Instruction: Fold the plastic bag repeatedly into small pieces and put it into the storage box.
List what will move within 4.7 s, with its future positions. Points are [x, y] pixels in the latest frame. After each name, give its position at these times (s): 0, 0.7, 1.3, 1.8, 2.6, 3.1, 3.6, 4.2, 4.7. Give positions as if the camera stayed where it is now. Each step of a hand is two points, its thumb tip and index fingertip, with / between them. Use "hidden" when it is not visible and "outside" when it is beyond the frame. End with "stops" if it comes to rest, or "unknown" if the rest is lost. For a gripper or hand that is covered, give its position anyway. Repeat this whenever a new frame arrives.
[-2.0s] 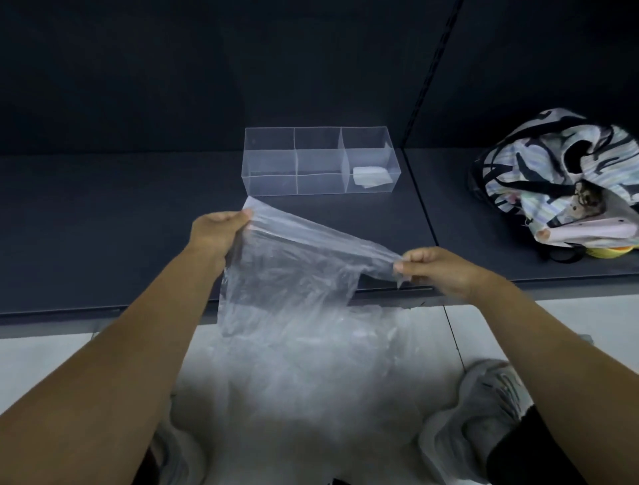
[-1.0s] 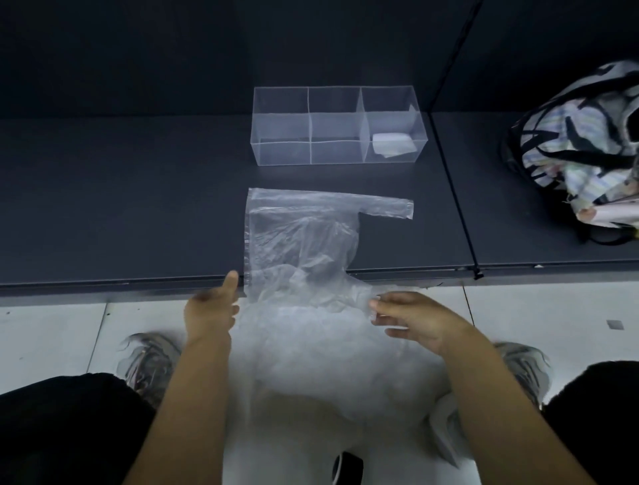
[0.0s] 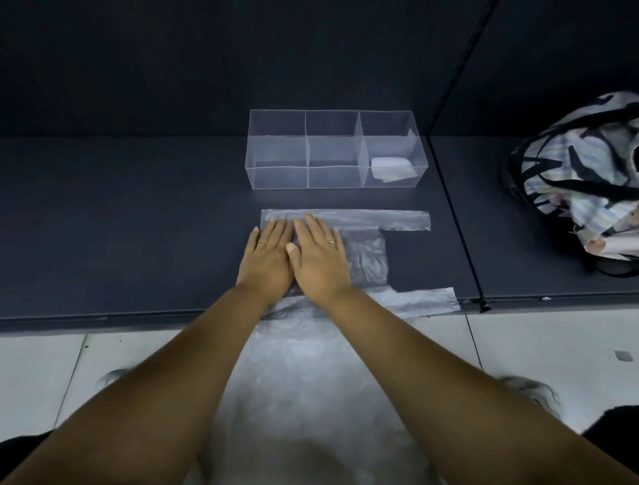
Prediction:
translucent plastic bag: [351, 255] [351, 255] [325, 251] [319, 234] [314, 214] [314, 214] [331, 244] [337, 267] [328, 259]
left hand: [297, 254]/[289, 218] [284, 342]/[296, 302] [269, 247]/[268, 246] [268, 216]/[264, 229] [310, 248]/[293, 215] [320, 267]/[302, 229] [314, 280]/[319, 255] [285, 276]/[292, 273] [270, 260]/[264, 246]
right hand: [290, 242]/[298, 216] [342, 347]/[336, 307] [425, 248]/[423, 249] [416, 210]/[416, 216] [309, 235]/[318, 208] [373, 269]/[375, 254] [382, 265]/[381, 274] [374, 274]/[372, 277] [380, 251]/[377, 262]

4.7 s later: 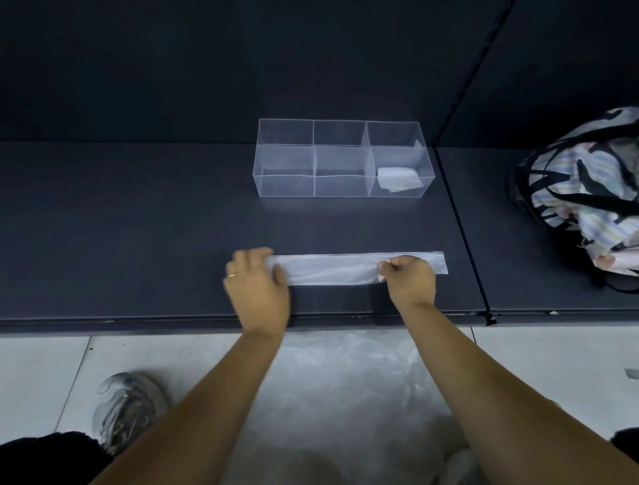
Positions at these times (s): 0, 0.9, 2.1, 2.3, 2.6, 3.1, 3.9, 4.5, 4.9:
translucent plastic bag: [334, 269] [351, 267] [329, 265] [326, 277] [324, 277] [324, 276] [319, 273] [321, 274] [340, 275]
left hand: [276, 267]/[270, 254] [334, 290]/[321, 256] [341, 262]/[345, 266] [308, 260]/[313, 263] [292, 246]/[293, 237] [328, 287]/[320, 306] [319, 281]/[309, 247] [329, 291]/[303, 249] [348, 269]/[309, 233]
right hand: [385, 261]/[382, 271] [421, 254]/[425, 242] [357, 271]/[357, 282] [361, 289]/[361, 285] [358, 287]/[362, 285] [362, 263]/[361, 247] [339, 273]/[337, 271] [332, 280]/[339, 277] [346, 261]/[345, 237]

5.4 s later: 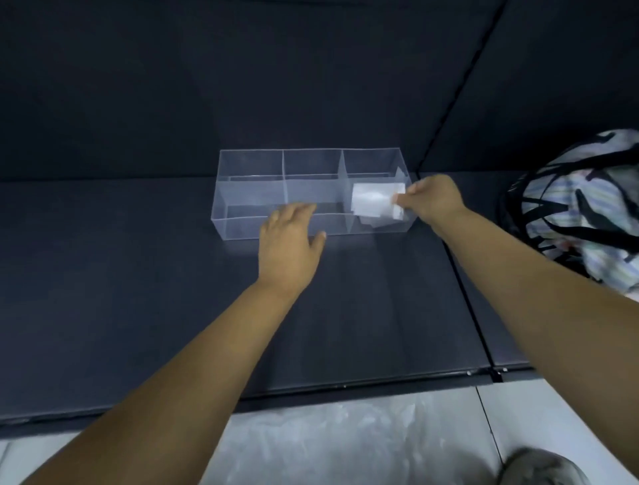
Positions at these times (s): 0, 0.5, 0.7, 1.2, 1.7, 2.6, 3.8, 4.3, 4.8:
translucent plastic bag: hidden hidden hidden hidden [361, 404] [317, 396] [310, 388] [366, 472] [290, 361]
left hand: [319, 227]/[310, 201] [301, 294]/[280, 254] [257, 371]/[237, 326] [253, 379]/[231, 338] [270, 393]/[265, 413] [293, 400]/[231, 302] [216, 363]/[217, 377] [356, 352]/[351, 352] [224, 305]/[223, 296]
right hand: [391, 199]/[403, 202] [404, 202]/[413, 190] [317, 392]/[318, 394] [323, 460]/[364, 471] [444, 305]/[459, 305] [344, 374]/[354, 418] [391, 373]/[391, 349] [367, 408]/[362, 368] [491, 294]/[467, 309]

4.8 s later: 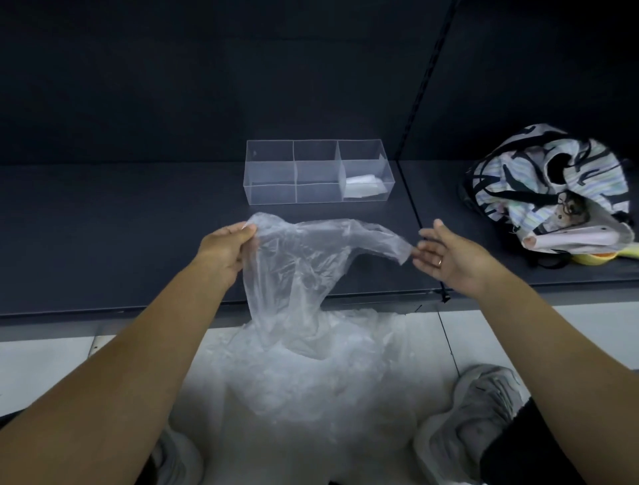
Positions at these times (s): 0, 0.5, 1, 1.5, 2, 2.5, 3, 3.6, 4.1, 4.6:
translucent plastic bag: [300, 270] [299, 271] [302, 238] [305, 237] [319, 235] [303, 252] [297, 260] [314, 253] [304, 253] [304, 253]
left hand: [258, 228]/[256, 226] [255, 240]/[253, 236] [256, 225]/[251, 241] [278, 245]/[278, 251] [292, 235]/[299, 257] [263, 286]/[257, 290] [263, 219]/[253, 216] [271, 227]/[264, 210] [283, 235]/[263, 217] [291, 279]/[269, 253]
right hand: [429, 222]/[416, 235] [383, 243]/[384, 243] [383, 227]/[382, 234] [325, 291]/[330, 283] [359, 274]/[362, 265] [414, 269]/[408, 266] [277, 237]/[277, 216] [381, 210]/[389, 206] [374, 212]/[388, 202] [373, 264]/[386, 243]

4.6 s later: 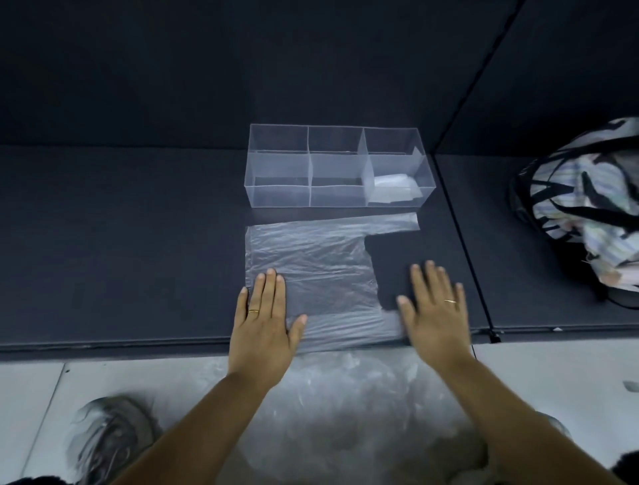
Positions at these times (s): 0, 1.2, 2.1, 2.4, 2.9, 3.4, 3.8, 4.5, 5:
translucent plastic bag: [315, 282] [305, 272] [300, 267] [300, 267] [300, 267] [301, 276] [313, 286] [312, 284] [322, 283]
left hand: [302, 314]/[275, 274] [246, 260]/[240, 265] [290, 283]/[271, 246] [298, 286]/[273, 246] [312, 302]/[298, 266] [307, 309]/[299, 277] [297, 316]/[306, 308] [244, 280]/[241, 298] [335, 309]/[312, 271]
right hand: [404, 293]/[420, 264] [407, 245]/[409, 251] [285, 264]/[289, 236] [366, 250]/[383, 221] [358, 287]/[355, 297] [356, 289]/[354, 293] [360, 304]/[367, 289] [356, 271]/[359, 281] [359, 262]/[364, 268]

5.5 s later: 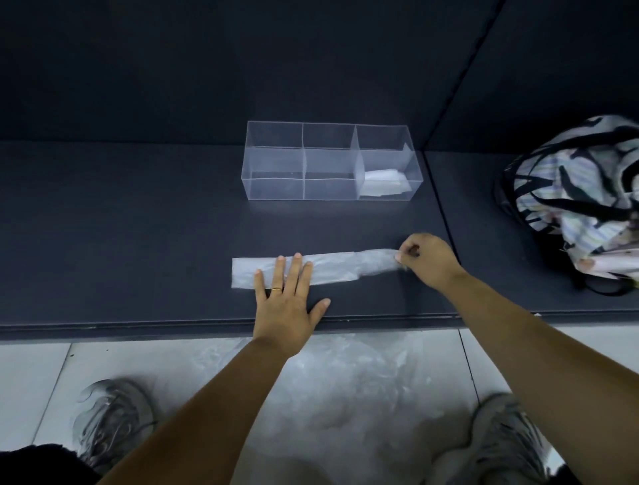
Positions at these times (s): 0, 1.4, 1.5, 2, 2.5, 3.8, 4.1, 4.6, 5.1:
translucent plastic bag: [321, 268] [336, 293] [334, 288] [313, 274] [319, 287] [306, 276] [307, 267] [304, 262] [303, 261]
left hand: [326, 297]/[307, 259] [317, 253]/[340, 277] [338, 258]/[352, 275] [321, 274]/[333, 263] [310, 270]/[315, 265] [312, 297]/[315, 288] [305, 275]/[295, 294] [293, 255]/[292, 237] [312, 278]/[293, 243]
right hand: [400, 258]/[403, 261] [351, 264]/[360, 271] [338, 262]/[342, 264] [343, 296]/[345, 280] [341, 317]/[346, 307] [337, 311]/[345, 273] [324, 285]/[321, 272] [322, 267]/[319, 270] [313, 266]/[319, 267]

